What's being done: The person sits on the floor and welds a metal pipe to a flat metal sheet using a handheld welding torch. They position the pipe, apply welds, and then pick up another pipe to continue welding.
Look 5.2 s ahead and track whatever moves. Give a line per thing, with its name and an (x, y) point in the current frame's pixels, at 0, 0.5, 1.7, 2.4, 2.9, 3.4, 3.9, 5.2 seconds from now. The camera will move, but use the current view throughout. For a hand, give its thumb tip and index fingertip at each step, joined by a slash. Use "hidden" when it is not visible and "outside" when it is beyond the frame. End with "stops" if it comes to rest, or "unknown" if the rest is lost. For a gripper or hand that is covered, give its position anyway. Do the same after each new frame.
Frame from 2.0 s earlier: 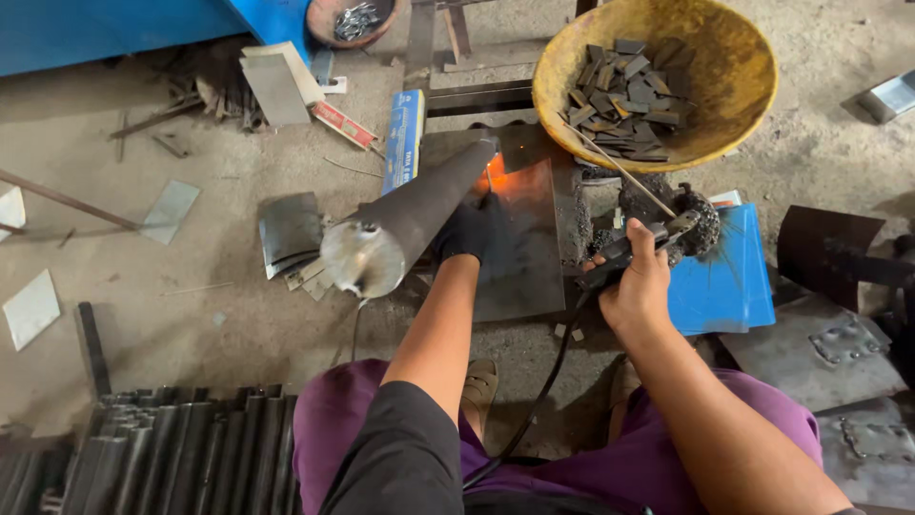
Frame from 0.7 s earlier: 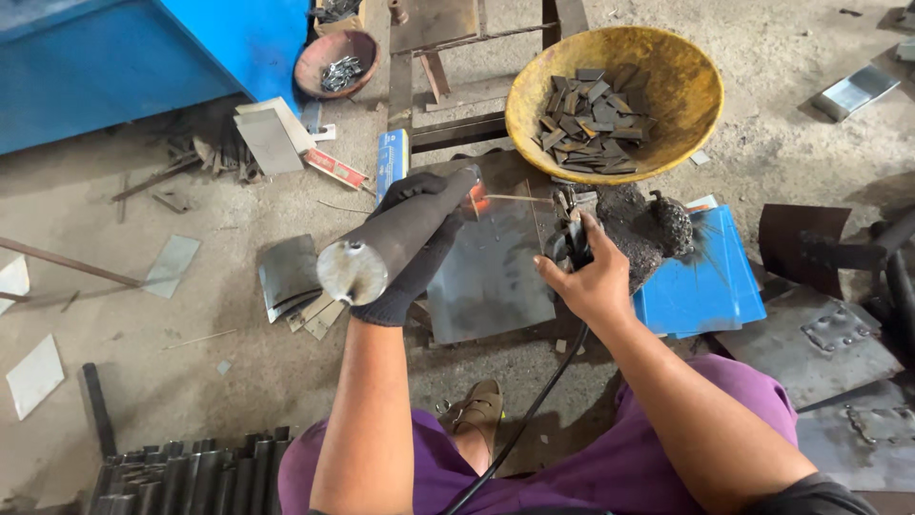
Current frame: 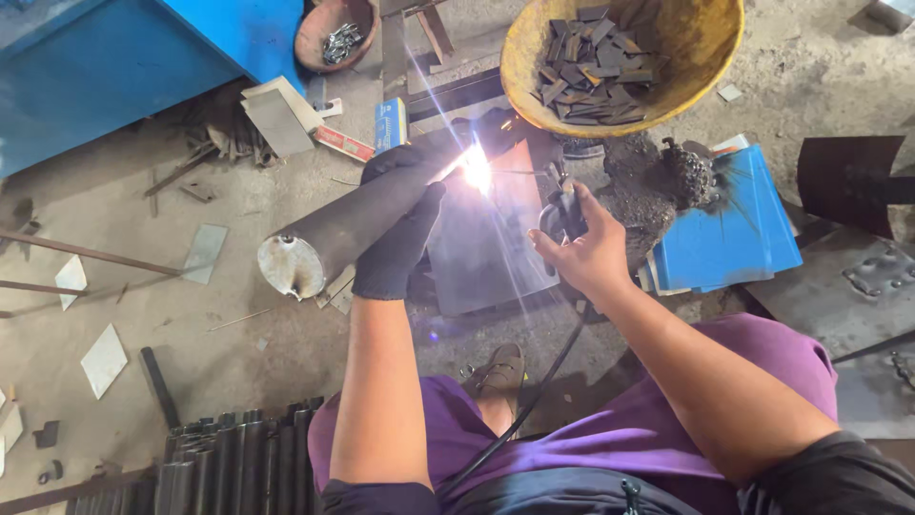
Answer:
dark metal pipe: (366, 215) (357, 216) (352, 216) (353, 215) (355, 217) (353, 217) (354, 217) (344, 224)
right hand: (533, 234)/(561, 195) (529, 242)/(554, 208) (527, 250)/(549, 215) (526, 251)/(547, 215) (527, 252)/(548, 212) (528, 252)/(547, 216) (529, 251)/(548, 217) (538, 236)/(573, 205)

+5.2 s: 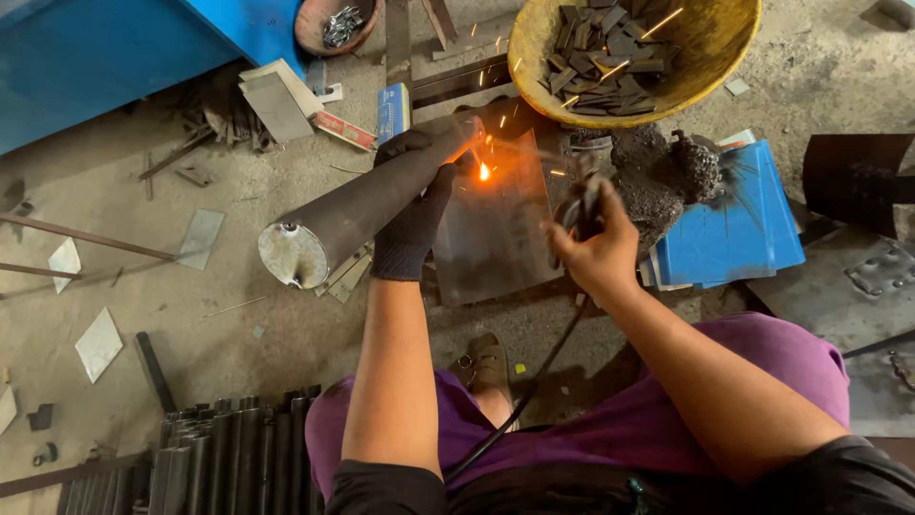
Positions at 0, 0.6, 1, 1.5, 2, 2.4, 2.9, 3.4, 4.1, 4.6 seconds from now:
welding electrode holder: (586, 209) (573, 221) (568, 220) (569, 220) (595, 216) (515, 280) (468, 277) (462, 255) (457, 250) (451, 258)
dark metal pipe: (372, 200) (382, 197) (383, 196) (376, 196) (383, 183) (341, 177) stops
gray metal sheet: (492, 222) (492, 222) (492, 222) (492, 222) (478, 237) (449, 228) (479, 221) (480, 218) (466, 226) (466, 226)
left hand: (453, 169)/(440, 149) (460, 168)/(435, 149) (461, 167)/(434, 147) (460, 165)/(432, 147) (450, 176)/(434, 147) (386, 198)/(392, 200) (417, 181)/(441, 196) (405, 186)/(450, 196) (383, 187)/(435, 200) (337, 200)/(371, 191)
right hand: (548, 223)/(584, 192) (571, 182)/(579, 193) (571, 184)/(575, 200) (574, 185)/(571, 189) (589, 201)/(598, 174) (518, 301)/(514, 259) (478, 296)/(467, 260) (471, 274)/(460, 237) (463, 271)/(456, 233) (461, 277)/(449, 242)

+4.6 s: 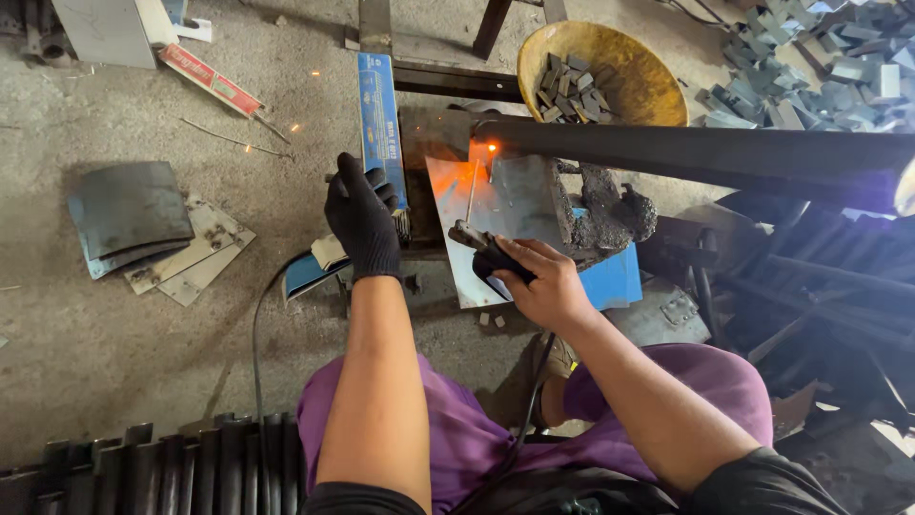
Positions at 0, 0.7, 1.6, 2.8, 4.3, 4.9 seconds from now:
welding electrode holder: (493, 253) (486, 242) (474, 244) (464, 238) (475, 231) (481, 229)
right hand: (497, 274)/(499, 237) (497, 264)/(500, 227) (489, 270)/(489, 234) (479, 263)/(485, 226) (487, 259)/(496, 223) (488, 259)/(494, 228)

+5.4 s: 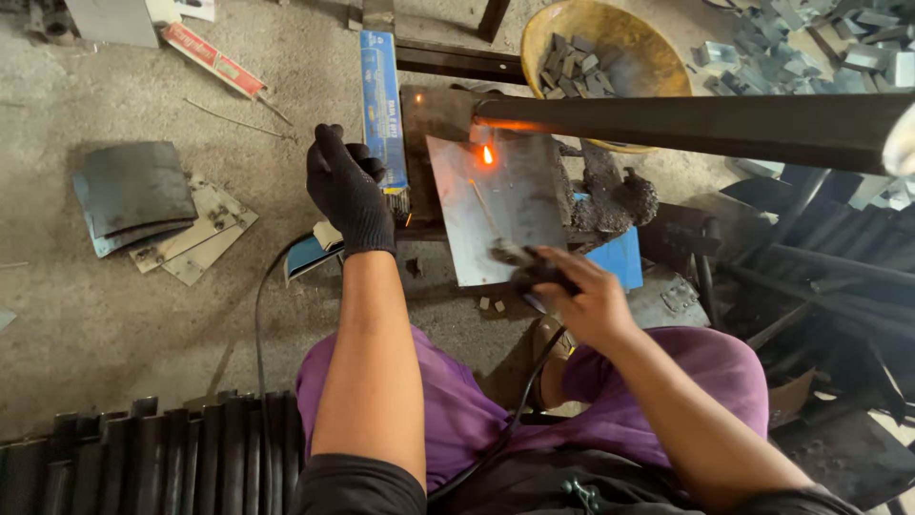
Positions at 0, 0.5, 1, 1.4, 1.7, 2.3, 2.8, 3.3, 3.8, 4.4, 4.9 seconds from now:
welding electrode holder: (538, 269) (788, 350) (758, 444) (748, 461) (745, 415) stops
dark metal pipe: (692, 123) (692, 123) (668, 137) (732, 184) (891, 126) outside outside hidden hidden hidden hidden
gray metal sheet: (497, 206) (497, 206) (554, 236) (628, 251) (740, 311) outside hidden hidden hidden hidden hidden
left hand: (322, 132)/(345, 130) (448, 173)/(429, 141) (618, 154)/(610, 97) (733, 188)/(711, 136) (905, 202)/(869, 147) (704, 324)/(703, 295) (582, 330)/(565, 309) (531, 330)/(517, 305) (534, 314)/(521, 288) (621, 305)/(610, 284) (632, 304)/(622, 282)
right hand: (542, 288)/(546, 250) (812, 338)/(770, 327) (737, 440)/(714, 452) (729, 449)/(729, 475) (716, 470)/(714, 488) (693, 514)/outside (679, 502)/(679, 508) (723, 477)/(719, 482) outside outside outside

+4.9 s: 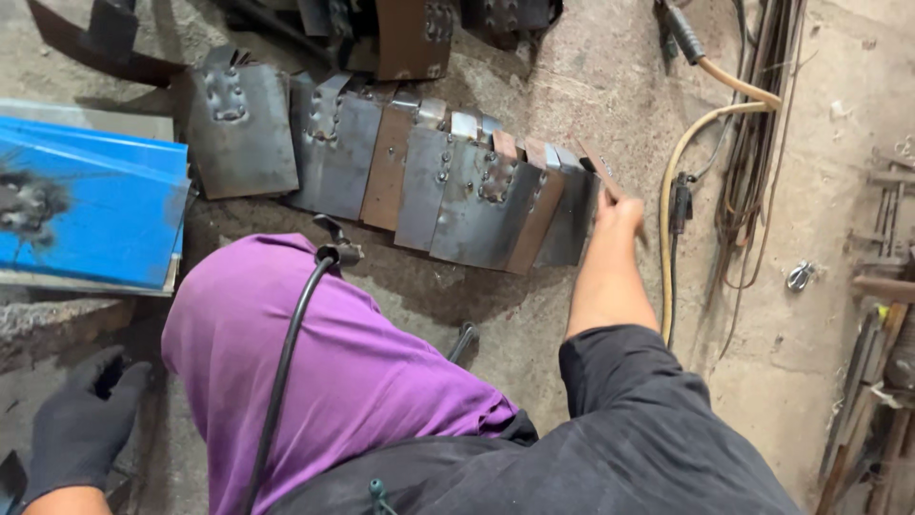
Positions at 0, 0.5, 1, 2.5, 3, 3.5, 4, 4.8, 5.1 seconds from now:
rusty-backed metal sheet with tab: (608, 183) (347, 120) outside outside outside outside stops
left hand: (141, 370)/(113, 357) (90, 403)/(119, 373) outside outside outside outside outside outside outside
right hand: (634, 182)/(626, 175) (408, 178)/(404, 155) (173, 493)/(161, 473) (163, 499)/(158, 493) (170, 491)/(163, 486) (188, 462)/(179, 453) outside outside outside

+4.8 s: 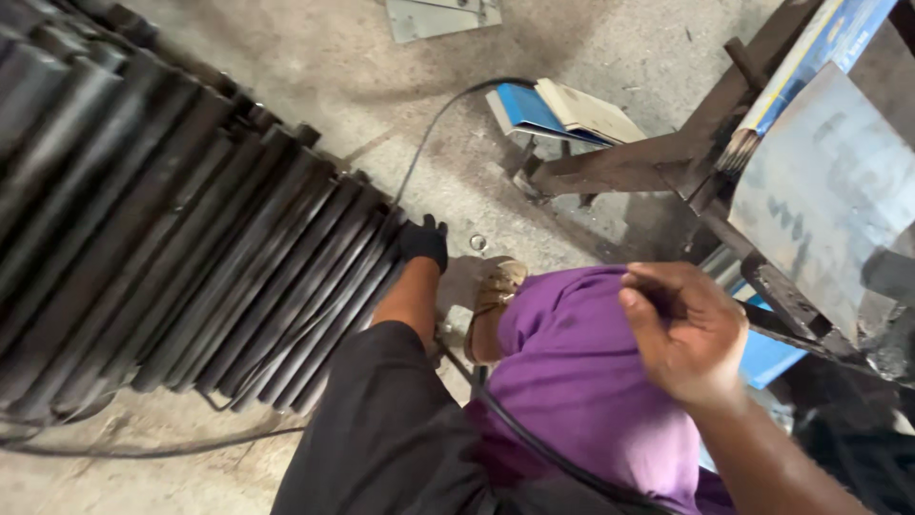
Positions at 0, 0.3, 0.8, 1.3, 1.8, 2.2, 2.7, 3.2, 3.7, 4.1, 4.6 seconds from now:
dark metal pipe: hidden (358, 314) (361, 327) (428, 476) hidden hidden outside outside hidden outside outside
left hand: (436, 241)/(436, 226) (434, 233)/(432, 234) (440, 257)/(443, 248) (430, 302)/(444, 251) (573, 5)/outside outside outside/(914, 32) outside outside outside outside
right hand: (629, 289)/(637, 269) (633, 287)/(638, 267) (632, 289)/(635, 272) (664, 302)/(666, 285) (777, 352)/(779, 330) outside outside outside outside outside outside

